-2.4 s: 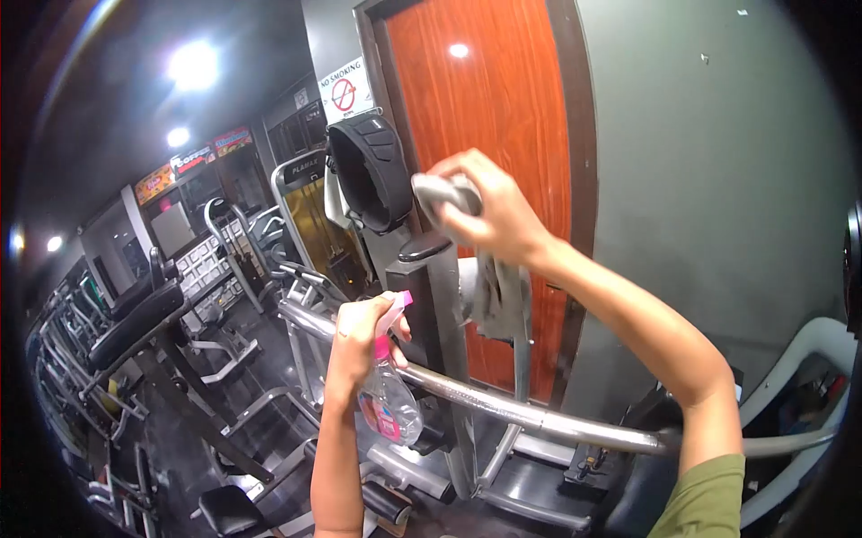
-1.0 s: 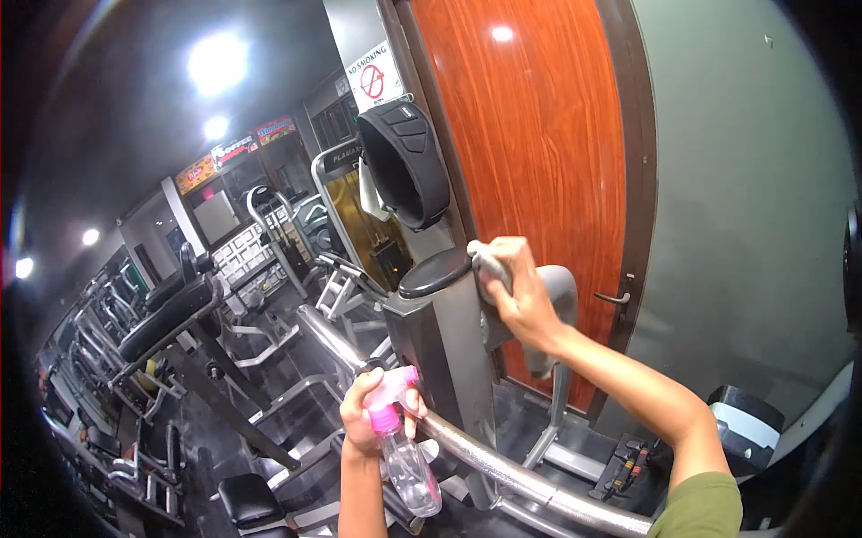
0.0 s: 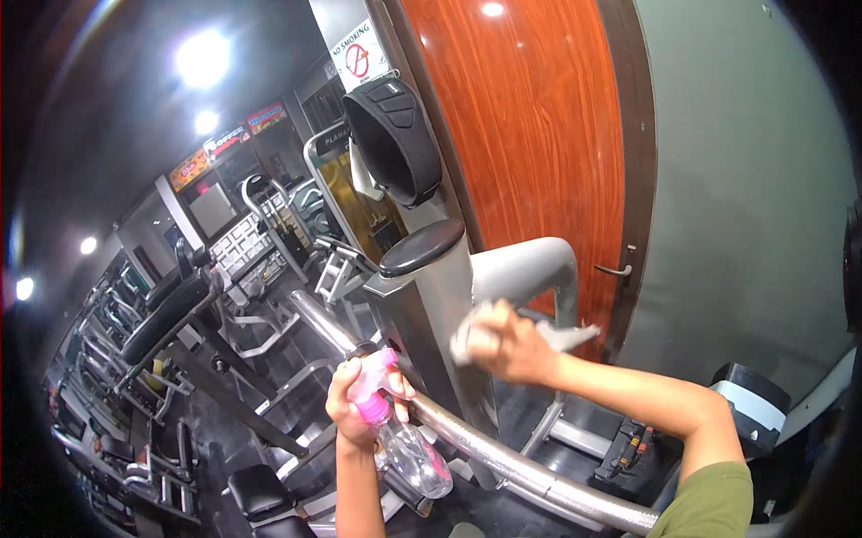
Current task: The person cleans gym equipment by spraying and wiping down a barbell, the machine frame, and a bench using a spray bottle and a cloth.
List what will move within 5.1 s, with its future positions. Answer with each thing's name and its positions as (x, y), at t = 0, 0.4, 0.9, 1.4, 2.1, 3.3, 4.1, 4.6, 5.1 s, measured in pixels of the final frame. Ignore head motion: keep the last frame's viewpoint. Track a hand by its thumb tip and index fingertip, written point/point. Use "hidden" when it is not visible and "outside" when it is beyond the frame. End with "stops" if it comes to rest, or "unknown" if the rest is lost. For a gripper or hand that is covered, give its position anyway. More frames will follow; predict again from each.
clear spray bottle with pink nozzle: (400, 437) (401, 438) (400, 438) (402, 438) (379, 443) (354, 519) (372, 490) (360, 493) (382, 500)
gray cleaning cloth: (505, 334) (493, 329) (460, 338) (451, 365) (437, 336) (439, 526) (404, 457) (387, 448) (445, 435)
left hand: (338, 358)/(392, 367) (336, 361)/(390, 365) (334, 362)/(389, 367) (335, 360)/(391, 372) (327, 357)/(379, 371) (364, 488)/(368, 495) (380, 464)/(374, 471) (368, 459)/(368, 461) (394, 472)/(400, 474)
right hand: (477, 348)/(463, 343) (483, 301)/(489, 273) (453, 351)/(442, 340) (459, 378)/(435, 388) (354, 322)/(342, 292) (435, 519)/(445, 506) (392, 452)/(401, 436) (373, 446)/(383, 428) (434, 420)/(446, 410)

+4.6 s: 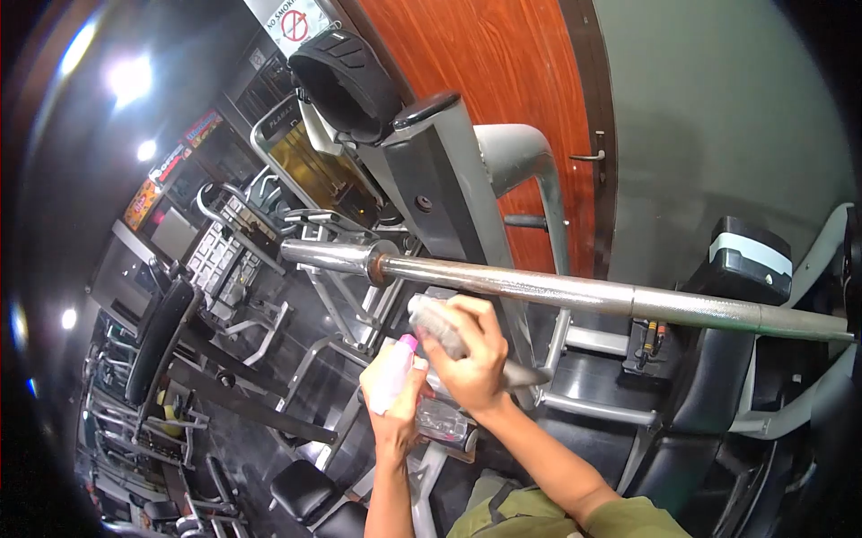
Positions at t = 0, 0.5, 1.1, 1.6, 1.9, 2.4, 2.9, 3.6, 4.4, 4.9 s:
clear spray bottle with pink nozzle: (424, 406) (448, 414) (463, 415) (468, 411) (468, 406) (467, 407) (496, 405) (498, 401) stops
gray cleaning cloth: (442, 331) (492, 311) (507, 326) (496, 382) (518, 358) (520, 332) (514, 278) (519, 317) (525, 363) (523, 364)
left hand: (423, 358)/(422, 364) (451, 373)/(458, 376) (460, 378)/(468, 360) (459, 376)/(470, 362) (463, 371)/(472, 363) (468, 370)/(473, 365) (496, 363)/(500, 369) (504, 362)/(504, 370) (505, 371)/(502, 377) (504, 371)/(501, 377)
right hand: (425, 336)/(432, 304) (476, 297)/(485, 283) (499, 321)/(506, 305) (488, 374)/(495, 356) (513, 354)/(519, 344) (512, 324)/(520, 313) (503, 293)/(510, 274) (520, 298)/(520, 282) (524, 366)/(532, 348) (520, 364)/(532, 357)

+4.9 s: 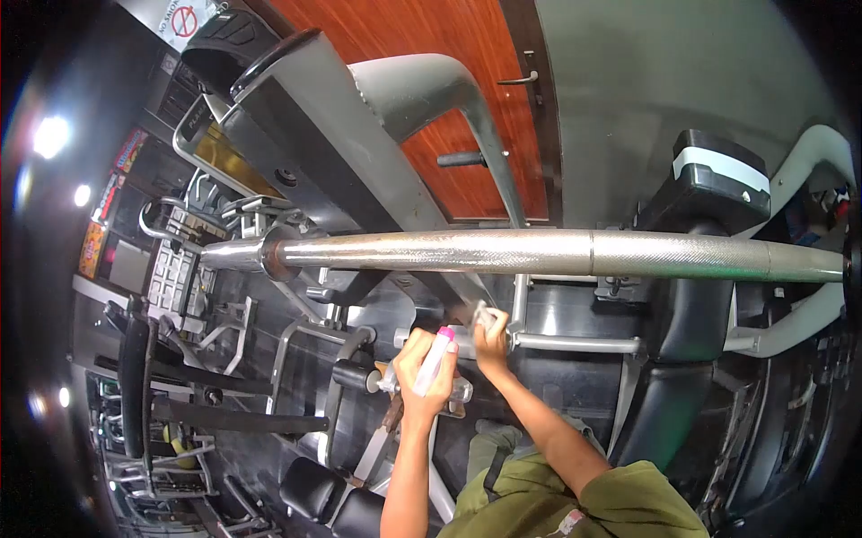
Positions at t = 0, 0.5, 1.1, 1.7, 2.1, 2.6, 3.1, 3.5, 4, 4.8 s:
clear spray bottle with pink nozzle: (444, 377) (449, 376) (447, 374) (451, 376) (445, 380) (394, 411) (333, 383) (302, 375) (309, 359) (305, 348)
gray cleaning cloth: (482, 319) (484, 292) (485, 311) (486, 329) (492, 323) (529, 342) (514, 395) (455, 320) (441, 342) (393, 291)
left hand: (450, 344)/(449, 351) (454, 343)/(449, 348) (452, 341)/(450, 348) (454, 343)/(451, 347) (453, 348)/(450, 351) (388, 361)/(405, 359) (341, 342)/(346, 356) (297, 323)/(313, 334) (305, 331)/(333, 318) (307, 334)/(326, 325)
right hand: (479, 319)/(491, 308) (475, 279)/(479, 273) (484, 296)/(488, 283) (481, 332)/(493, 312) (487, 325)/(494, 304) (508, 347)/(526, 309) (506, 385)/(533, 349) (445, 315)/(457, 272) (418, 271)/(434, 238) (383, 292)/(374, 253)

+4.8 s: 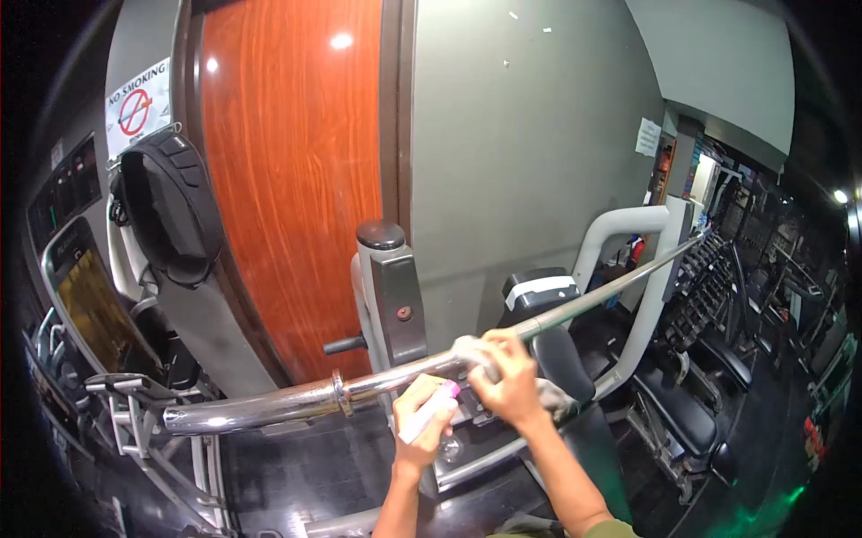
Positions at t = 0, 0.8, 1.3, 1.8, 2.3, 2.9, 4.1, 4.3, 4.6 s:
clear spray bottle with pink nozzle: (439, 425) (438, 432) (440, 429) (442, 430) (444, 430) (474, 426) (529, 364) (524, 369) (514, 380)
gray cleaning cloth: (485, 360) (477, 375) (491, 356) (536, 346) (554, 328) (569, 324) (587, 310) (572, 316) (582, 328)
left hand: (452, 402)/(455, 396) (450, 408)/(452, 397) (451, 406)/(453, 397) (451, 406)/(452, 396) (446, 405)/(449, 395) (446, 399)/(453, 398) (535, 308)/(527, 308) (538, 310)/(529, 319) (537, 314)/(527, 325)
right hand: (472, 369)/(469, 347) (470, 377)/(478, 365) (487, 357)/(480, 338) (493, 327)/(490, 329) (537, 313)/(530, 312) (563, 331)/(562, 310) (583, 305)/(583, 290) (551, 315)/(549, 305) (570, 300)/(569, 292)

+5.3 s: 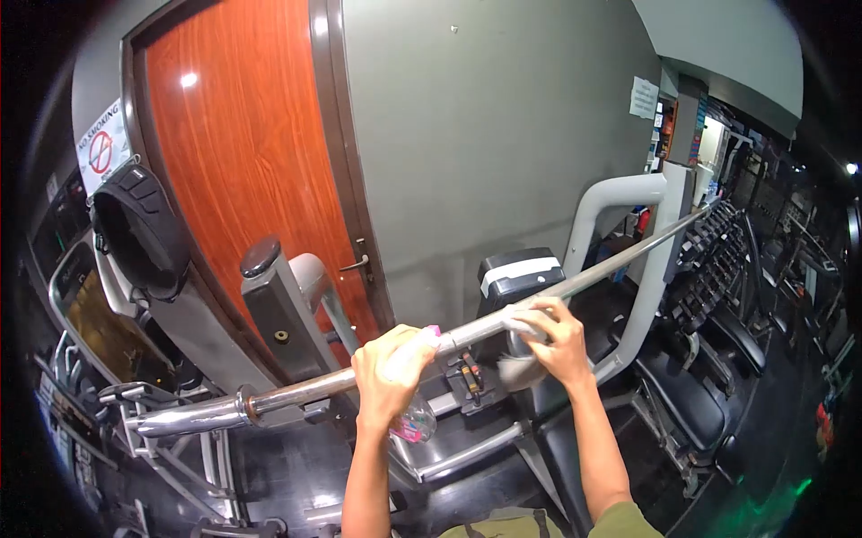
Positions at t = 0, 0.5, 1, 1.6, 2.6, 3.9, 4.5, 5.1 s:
clear spray bottle with pink nozzle: (414, 406) (458, 376) (465, 382) (472, 376) (461, 379) (482, 374) (519, 350) (504, 349)
gray cleaning cloth: (523, 344) (522, 339) (559, 307) (547, 304) (523, 333) (541, 321) (587, 321) (553, 307)
left hand: (432, 340)/(429, 341) (468, 307)/(461, 331) (493, 323)/(479, 343) (501, 318)/(484, 339) (487, 330)/(477, 328) (497, 325)/(485, 331) (543, 293)/(527, 311) (536, 307)/(522, 310)
right hand: (521, 333)/(516, 313) (528, 331)/(516, 318) (552, 316)/(546, 292) (539, 311)/(536, 295) (496, 328)/(484, 313) (532, 329)/(530, 308) (532, 295)/(523, 287) (545, 315)/(541, 289)

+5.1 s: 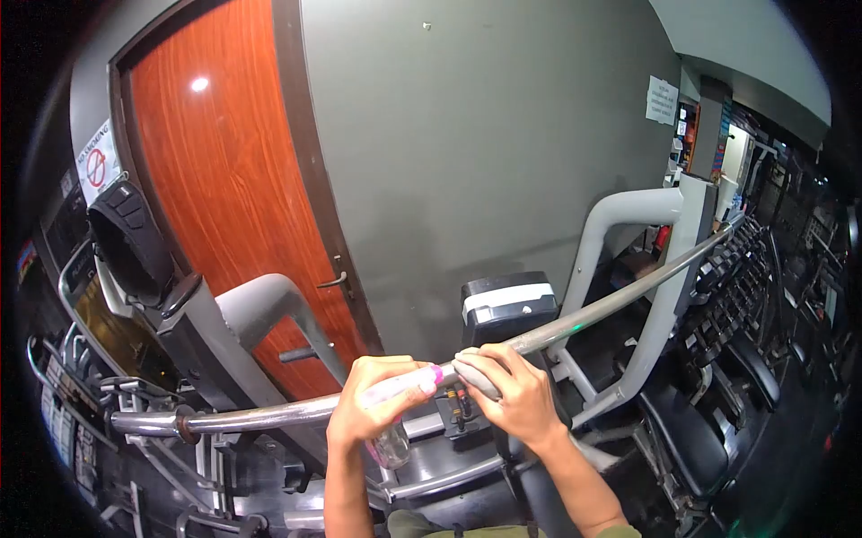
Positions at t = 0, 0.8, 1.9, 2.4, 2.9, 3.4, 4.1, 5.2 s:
clear spray bottle with pink nozzle: (389, 430) (386, 442) (376, 446) (422, 436) (467, 407) (480, 407) (531, 367) (500, 390)
gray cleaning cloth: (478, 379) (494, 396) (490, 421) (539, 352) (568, 319) (614, 333) (594, 312) (582, 338)
left hand: (436, 388)/(431, 382) (436, 406)/(437, 389) (435, 411)/(435, 404) (464, 382)/(456, 388) (483, 335)/(486, 356) (498, 347)/(485, 369) (551, 308)/(540, 334) (546, 331)/(529, 352)
right hand: (470, 386)/(461, 358) (505, 376)/(515, 363) (507, 388)/(503, 381) (528, 361)/(544, 337) (558, 325)/(546, 315) (580, 306)/(575, 305) (591, 317)/(581, 301) (571, 342)/(572, 317)

